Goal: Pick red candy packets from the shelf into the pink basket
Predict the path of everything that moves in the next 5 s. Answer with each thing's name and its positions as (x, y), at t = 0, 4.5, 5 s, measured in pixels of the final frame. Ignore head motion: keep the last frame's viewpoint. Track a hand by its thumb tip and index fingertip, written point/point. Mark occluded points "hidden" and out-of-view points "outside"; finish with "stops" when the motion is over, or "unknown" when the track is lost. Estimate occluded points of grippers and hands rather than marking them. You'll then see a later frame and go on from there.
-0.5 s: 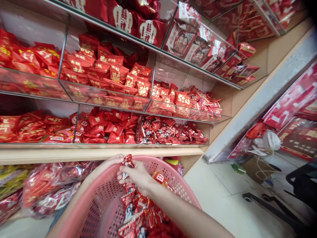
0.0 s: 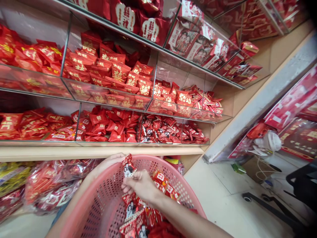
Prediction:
red candy packet with couple picture: (129, 167) (123, 198) (122, 198)
right hand: (119, 177)/(123, 187) (153, 129)/(159, 120) (156, 143)/(151, 146)

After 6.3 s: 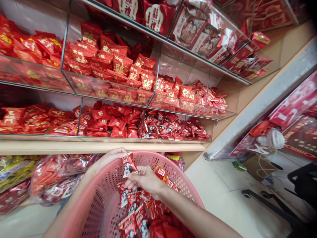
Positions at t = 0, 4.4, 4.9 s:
red candy packet with couple picture: (129, 165) (142, 207) (142, 207)
left hand: (128, 155)/(125, 157) (128, 154)/(133, 154) (127, 154)/(127, 156)
right hand: (125, 174)/(128, 179) (147, 149)/(146, 153) (143, 151)/(141, 154)

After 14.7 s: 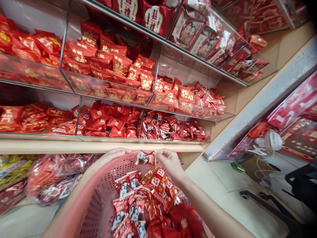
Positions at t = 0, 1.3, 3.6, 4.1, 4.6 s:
pink plastic basket: (135, 201) (133, 204) hidden hidden (131, 207)
red candy packet with couple picture: (146, 158) (139, 169) hidden hidden (136, 181)
red candy packet with couple picture: hidden hidden (177, 145) (176, 182) (140, 210)
right hand: (157, 152)/(157, 157) (145, 159)/(146, 163) (181, 145)/(179, 147) (181, 188)/(178, 182) (136, 224)/(144, 211)

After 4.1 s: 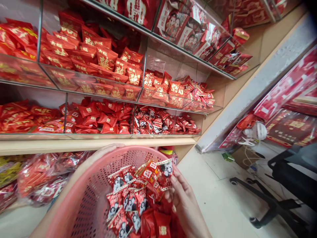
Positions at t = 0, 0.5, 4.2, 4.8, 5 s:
pink plastic basket: hidden (124, 200) (128, 195) (129, 194) hidden
red candy packet with couple picture: (166, 173) (133, 201) hidden hidden hidden
small red candy packet: hidden hidden hidden (156, 125) (145, 133)
right hand: (170, 177)/(168, 172) (129, 213)/(137, 202) (147, 128)/(152, 126) (156, 125)/(155, 127) (150, 133)/(149, 135)

